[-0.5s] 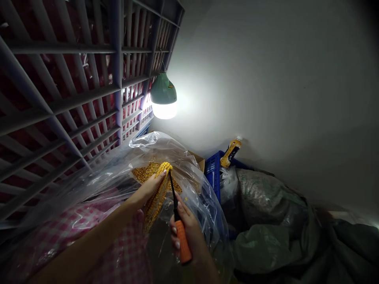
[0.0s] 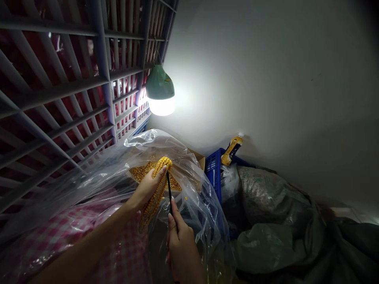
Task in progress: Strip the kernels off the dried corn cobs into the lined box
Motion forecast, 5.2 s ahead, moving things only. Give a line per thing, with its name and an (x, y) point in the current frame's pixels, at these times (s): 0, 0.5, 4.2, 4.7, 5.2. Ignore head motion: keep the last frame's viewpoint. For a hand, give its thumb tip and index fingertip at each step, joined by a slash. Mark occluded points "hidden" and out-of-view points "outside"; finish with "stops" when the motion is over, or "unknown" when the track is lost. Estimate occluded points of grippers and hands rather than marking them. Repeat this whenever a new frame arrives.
orange-handled screwdriver: (171, 207) (167, 197) (178, 220) (174, 194) (181, 223)
left hand: (167, 167)/(166, 172) (163, 167)/(159, 174) (170, 172)/(164, 177) (165, 168)/(162, 178) (168, 169)/(169, 180)

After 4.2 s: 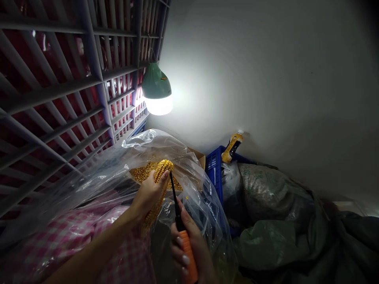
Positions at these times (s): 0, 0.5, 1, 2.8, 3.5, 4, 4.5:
dried yellow corn cob: (156, 194) (153, 196) (157, 198) (164, 203) (162, 201) (162, 203) (174, 188)
orange-handled screwdriver: (179, 220) (175, 194) (182, 223) (196, 208) (201, 233) (199, 202) (206, 191)
left hand: (170, 172)/(164, 177) (164, 168)/(162, 178) (168, 169)/(169, 180) (174, 177)/(174, 186) (173, 172)/(174, 183) (179, 183)/(179, 182) (179, 194)/(178, 181)
right hand: (183, 208)/(175, 200) (175, 206)/(173, 193) (182, 211)/(178, 202) (193, 193)/(193, 186) (201, 236)/(192, 228) (190, 193)/(187, 192) (190, 191)/(189, 177)

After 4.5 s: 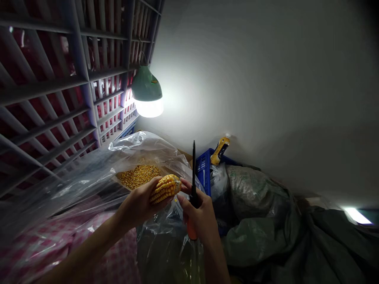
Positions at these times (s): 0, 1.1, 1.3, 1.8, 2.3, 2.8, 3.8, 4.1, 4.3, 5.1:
dried yellow corn cob: (162, 192) (160, 188) (160, 189) (160, 186) (162, 189) (161, 186) (159, 185) stops
orange-handled screwdriver: (194, 193) (185, 178) (183, 178) (185, 170) (181, 170) (179, 172) (181, 172) (178, 177) (179, 176) (175, 178)
left hand: (168, 197)/(167, 184) (170, 193)/(165, 183) (170, 193)/(165, 184) (168, 189)/(162, 184) (169, 192)/(163, 186) (169, 191)/(162, 185) (167, 188)/(161, 184) stops
right hand: (178, 194)/(178, 180) (173, 184)/(171, 177) (174, 181)/(170, 179) (174, 175)/(170, 173) (174, 177)/(172, 179) (171, 180)/(170, 180) (174, 179)/(168, 173) (170, 186)/(166, 172) (170, 183)/(165, 172) (167, 182)/(165, 173)

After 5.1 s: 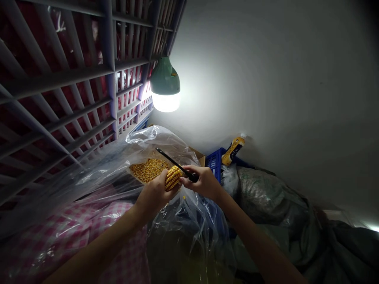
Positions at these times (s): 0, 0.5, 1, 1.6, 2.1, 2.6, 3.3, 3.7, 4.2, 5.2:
dried yellow corn cob: (171, 181) (172, 181) (173, 183) (174, 185) (176, 186) (175, 183) (161, 209) (164, 209) (150, 230) (166, 209)
orange-handled screwdriver: (189, 175) (188, 171) (194, 170) (191, 168) (190, 170) (196, 170) (195, 187) (202, 180) (187, 189) (198, 183)
left hand: (180, 183)/(172, 180) (179, 184)/(173, 179) (180, 185)/(173, 181) (181, 188)/(175, 183) (182, 190)/(176, 184) (182, 187)/(175, 183) (177, 170)/(183, 179) (181, 179)/(184, 187) (181, 216)/(178, 202) (187, 209)/(182, 185)
right hand: (182, 179)/(179, 169) (184, 175)/(181, 174) (186, 174)/(182, 173) (182, 175)/(185, 177) (183, 177)/(187, 180) (188, 174)/(184, 172) (188, 185)/(184, 176) (192, 185)/(186, 172) (178, 202)/(175, 187) (189, 188)/(181, 178)

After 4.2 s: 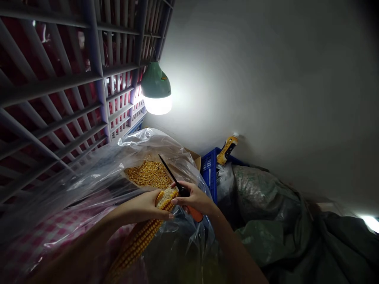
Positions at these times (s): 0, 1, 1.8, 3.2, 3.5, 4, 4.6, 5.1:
dried yellow corn cob: (144, 233) (160, 210) (125, 209) (130, 211) stops
orange-handled screwdriver: (181, 189) (190, 182) (174, 178) (174, 182) stops
left hand: (174, 216)/(172, 203) (180, 209)/(175, 186) (157, 202)/(159, 189) (159, 203)/(155, 194) stops
right hand: (172, 203)/(169, 188) (182, 188)/(174, 179) (164, 186)/(160, 181) (165, 188)/(163, 186) (166, 188)/(163, 187) (167, 189)/(162, 187) (167, 190)/(162, 188) (166, 192)/(161, 189)

